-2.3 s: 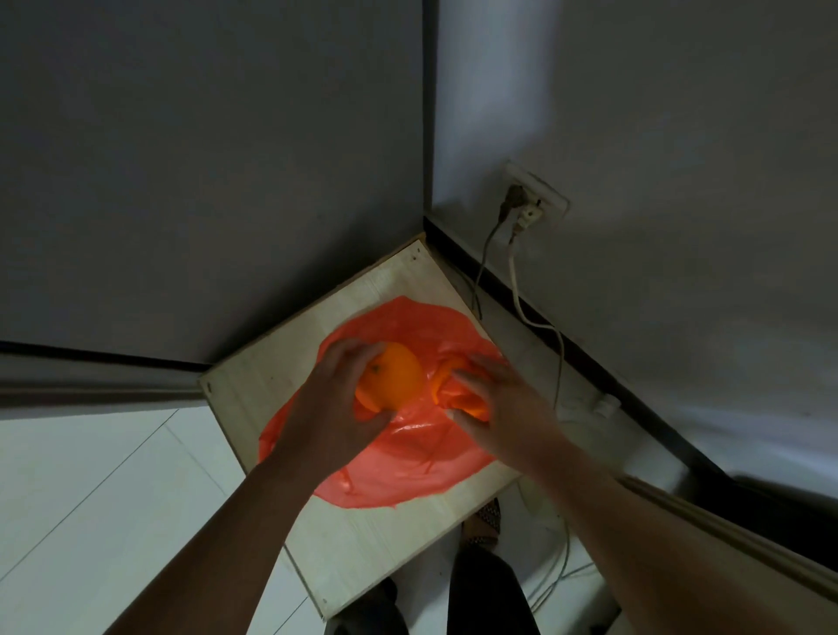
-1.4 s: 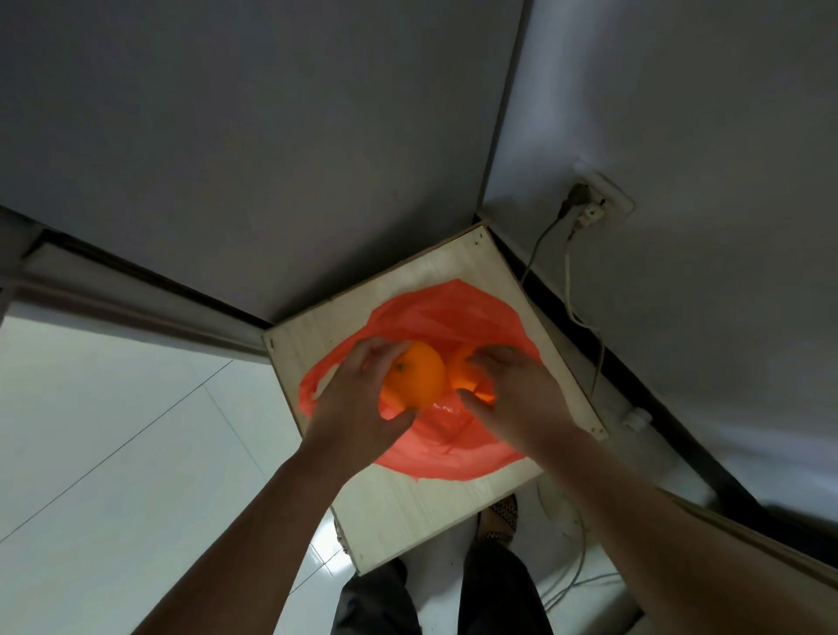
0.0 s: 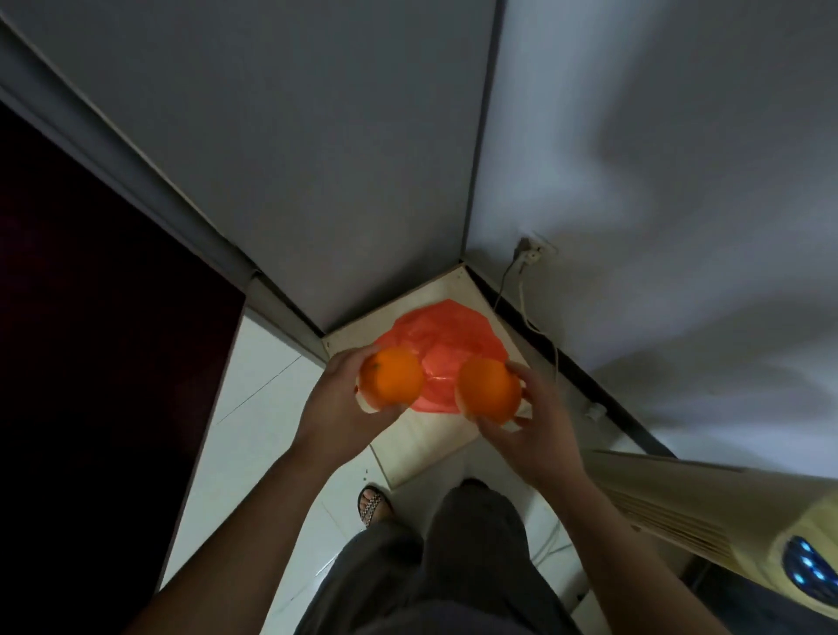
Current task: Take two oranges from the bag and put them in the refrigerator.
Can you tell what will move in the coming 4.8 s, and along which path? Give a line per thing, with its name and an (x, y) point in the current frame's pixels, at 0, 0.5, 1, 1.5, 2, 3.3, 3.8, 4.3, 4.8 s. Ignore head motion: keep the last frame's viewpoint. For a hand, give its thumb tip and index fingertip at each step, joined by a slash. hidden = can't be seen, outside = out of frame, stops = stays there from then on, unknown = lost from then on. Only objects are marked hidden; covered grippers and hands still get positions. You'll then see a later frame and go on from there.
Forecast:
orange: (390, 377) (338, 477) outside outside outside outside outside outside (95, 31)
orange: (488, 391) (420, 436) outside outside hidden outside outside outside (131, 67)
left hand: (409, 409)/(382, 346) (375, 491)/(296, 452) outside outside outside outside outside outside (68, 45)/(129, 15)
right hand: (469, 418)/(503, 362) (415, 446)/(396, 374) (346, 623)/(270, 529) outside outside outside outside outside (149, 79)/(188, 81)

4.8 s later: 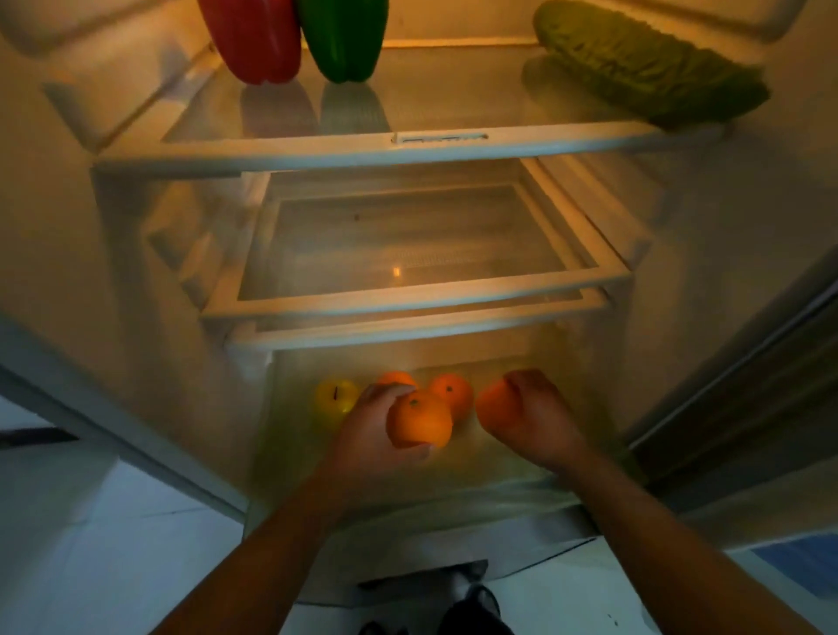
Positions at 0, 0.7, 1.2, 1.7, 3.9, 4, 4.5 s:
orange: (419, 422) (441, 411) (453, 414) (511, 415) (508, 400) (506, 397) (513, 403)
orange: (505, 408) (496, 391) (497, 367) stops
left hand: (435, 449)/(416, 386) (444, 451)/(424, 397) (461, 459)/(440, 404) (435, 414)/(437, 379) (404, 400)/(397, 382) (405, 400)/(399, 380) (407, 402)/(395, 386)
right hand: (486, 413)/(502, 387) (482, 417)/(490, 381) (455, 464)/(444, 394) (500, 433)/(503, 414) (503, 409)/(510, 419) (502, 404)/(507, 409) (443, 426)/(434, 392)

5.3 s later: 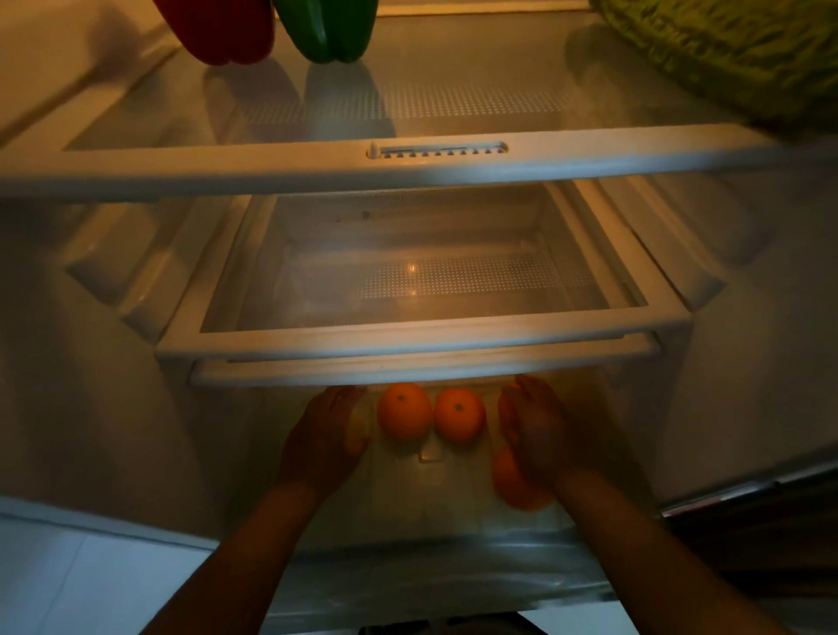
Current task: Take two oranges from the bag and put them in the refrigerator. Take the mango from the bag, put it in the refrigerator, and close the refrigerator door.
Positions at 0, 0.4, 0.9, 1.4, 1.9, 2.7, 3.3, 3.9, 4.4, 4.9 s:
orange: (521, 479) (521, 479) (519, 488) (530, 473) (540, 499) (540, 499) (540, 499) (540, 499) (540, 499) hidden
left hand: (367, 424)/(362, 381) (351, 442)/(340, 395) (363, 434)/(355, 392) (391, 492)/(385, 435) (470, 589)/(486, 526) outside unknown
right hand: (508, 428)/(510, 410) (506, 404)/(508, 393) (503, 466)/(507, 440) (517, 457)/(530, 446) (534, 591)/(554, 540) unknown

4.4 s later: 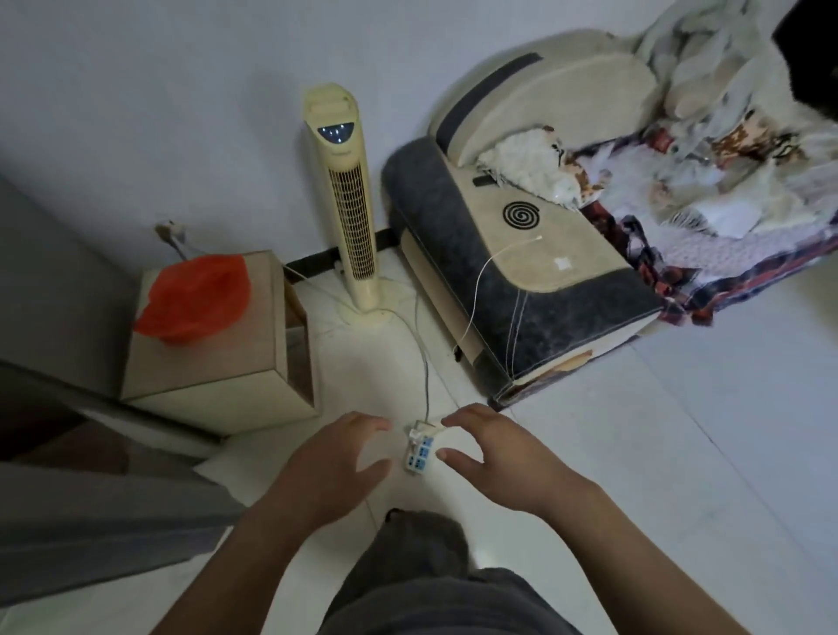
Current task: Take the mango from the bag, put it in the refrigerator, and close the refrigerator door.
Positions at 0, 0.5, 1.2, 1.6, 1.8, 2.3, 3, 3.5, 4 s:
left hand: (395, 455)/(394, 415) (385, 304)/(374, 283) (204, 260)/(192, 250) (135, 277)/(124, 272) (148, 277)/(131, 282) (188, 315)/(149, 322) (164, 307)/(157, 311) (158, 310)/(124, 310) (171, 319)/(152, 313)
right hand: (436, 448)/(437, 417) (415, 315)/(405, 299) (252, 228)/(246, 226) (173, 244)/(166, 236) (166, 266)/(157, 258) (186, 291)/(165, 285) (176, 283)/(163, 283) (181, 311)/(155, 303) (185, 302)/(167, 297)

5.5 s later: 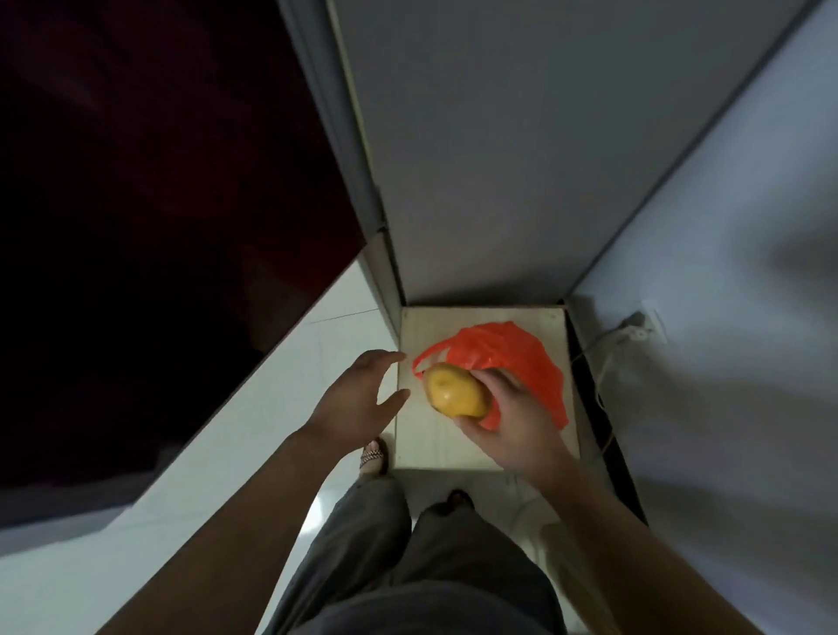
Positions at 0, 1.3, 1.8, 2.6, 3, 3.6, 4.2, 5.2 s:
yellow mango: (456, 391) outside outside outside (4, 47) outside outside outside
left hand: (408, 388)/(405, 350) outside outside outside outside outside outside outside
right hand: (452, 418)/(467, 368) outside outside outside outside outside outside outside

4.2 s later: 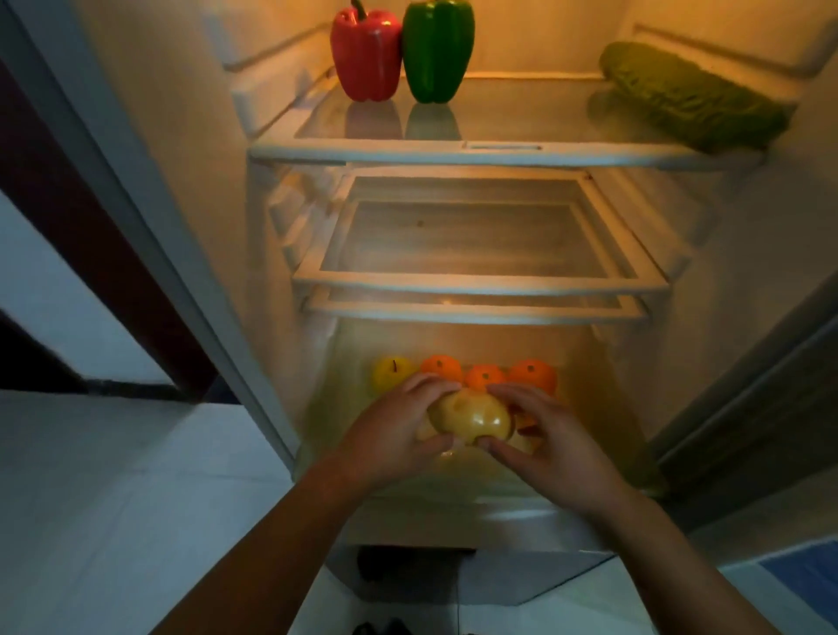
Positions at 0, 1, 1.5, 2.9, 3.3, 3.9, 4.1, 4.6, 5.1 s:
orange: (552, 426) (552, 426) (552, 426) (552, 426) (552, 426) (540, 376) (540, 375) (539, 373) (534, 352)
orange: (532, 378) (532, 378) (532, 378) (532, 378) (532, 378) (524, 342) (525, 342) (523, 342) (517, 313)
orange: (441, 372) (441, 372) (441, 372) (441, 372) (441, 372) (440, 339) (442, 340) (441, 339) (440, 309)
orange: (484, 380) (484, 380) (484, 380) (484, 380) (484, 380) (482, 345) (482, 344) (482, 343) (479, 314)
yellow-green apple: (393, 374) (393, 374) (393, 374) (393, 374) (393, 374) (399, 341) (401, 340) (400, 338) (401, 310)
yellow mango: (471, 415) (487, 105) (424, 106) (407, 86) stops
translucent crisper drawer: (471, 419) (471, 419) (471, 419) (471, 419) (466, 419) (465, 377) (466, 376) (470, 375) (466, 349)
left hand: (462, 439)/(463, 380) (409, 112)/(394, 11) (409, 124)/(404, 51) (453, 473)/(435, 429) (446, 497)/(446, 475) (445, 418)/(440, 418) (442, 425)/(439, 417) (395, 483)/(423, 411) (393, 447)/(421, 384)
right hand: (480, 441)/(484, 384) (501, 122)/(524, 18) (430, 112)/(430, 39) (497, 482)/(488, 437) (503, 498)/(494, 473) (495, 426)/(489, 408) (497, 438)/(496, 416) (503, 494)/(514, 412) (499, 457)/(509, 383)

